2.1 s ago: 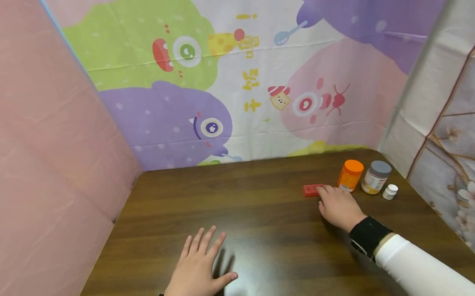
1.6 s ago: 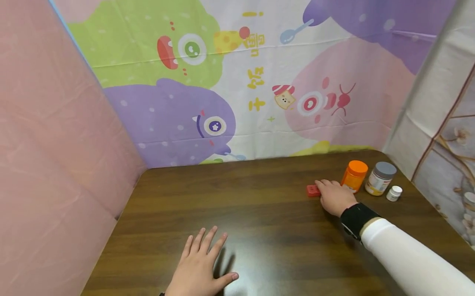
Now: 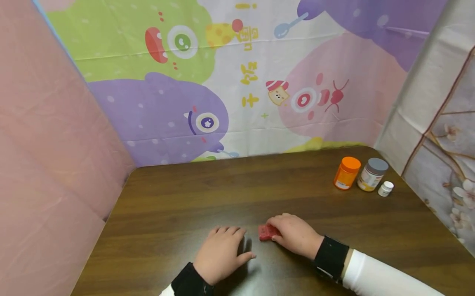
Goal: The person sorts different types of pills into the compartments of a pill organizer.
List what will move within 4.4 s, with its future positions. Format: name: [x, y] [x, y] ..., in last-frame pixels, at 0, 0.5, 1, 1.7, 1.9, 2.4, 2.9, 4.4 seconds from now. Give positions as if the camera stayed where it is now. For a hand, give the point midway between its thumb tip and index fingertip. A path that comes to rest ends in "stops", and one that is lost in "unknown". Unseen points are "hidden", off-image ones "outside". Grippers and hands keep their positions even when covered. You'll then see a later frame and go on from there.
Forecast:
left hand: [249, 237] [259, 232] [259, 230] [258, 214] [256, 215] [257, 214] [253, 232] [238, 265]
right hand: [265, 228] [267, 229] [267, 230] [268, 230] [268, 231] [268, 230] [268, 231] [319, 160]

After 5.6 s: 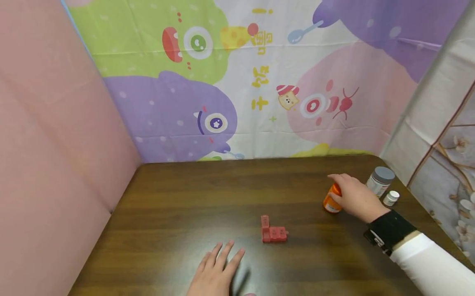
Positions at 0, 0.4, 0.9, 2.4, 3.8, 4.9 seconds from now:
orange pill bottle: [332, 201] [308, 245] [278, 262] [279, 259] [277, 261] [277, 263]
orange bottle cap: [337, 189] [313, 232] [281, 252] stops
left hand: [246, 264] [257, 259] [273, 250] [283, 254] stops
right hand: [322, 185] [295, 224] [264, 243] [269, 250] stops

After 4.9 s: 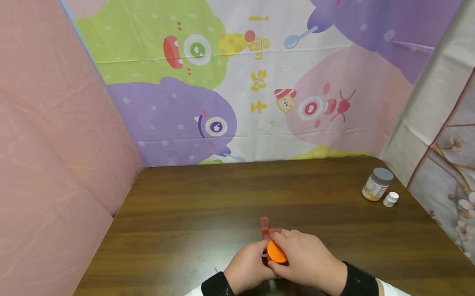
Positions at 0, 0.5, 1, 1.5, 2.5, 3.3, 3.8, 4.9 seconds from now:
orange bottle cap: [278, 252] [277, 255] [278, 251] [277, 256] [277, 256] [277, 254] [278, 252] [316, 244]
right hand: [265, 248] [266, 251] [265, 250] [265, 250] [266, 250] [266, 251] [262, 249] [304, 243]

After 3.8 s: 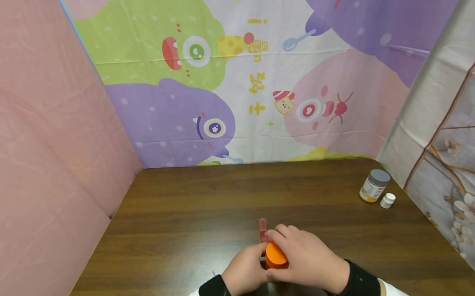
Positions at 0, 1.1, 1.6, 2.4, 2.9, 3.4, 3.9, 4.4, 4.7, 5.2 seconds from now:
orange pill bottle: [275, 266] [277, 261] [277, 261] [277, 261] [247, 238] [246, 232] [248, 230] [251, 230] stops
orange bottle cap: [277, 253] [315, 245] [312, 256] stops
left hand: [278, 257] [279, 259] [280, 259] [279, 259] [254, 231] [247, 228] [249, 225] [250, 225] stops
right hand: [261, 251] [302, 244] [305, 257] [298, 245] [299, 239] [302, 242] [302, 245] stops

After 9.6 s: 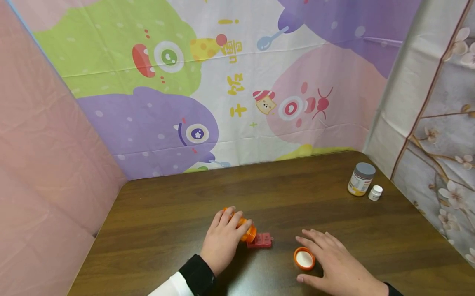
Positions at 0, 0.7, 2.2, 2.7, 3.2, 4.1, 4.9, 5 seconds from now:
orange pill bottle: [245, 230] [245, 230] [261, 274] [264, 279] [265, 279] [262, 282] stops
orange bottle cap: [304, 258] [304, 258] [304, 258] [304, 258] [303, 261] [264, 266] [265, 271] [264, 271]
left hand: [241, 224] [241, 224] [261, 267] [265, 272] stops

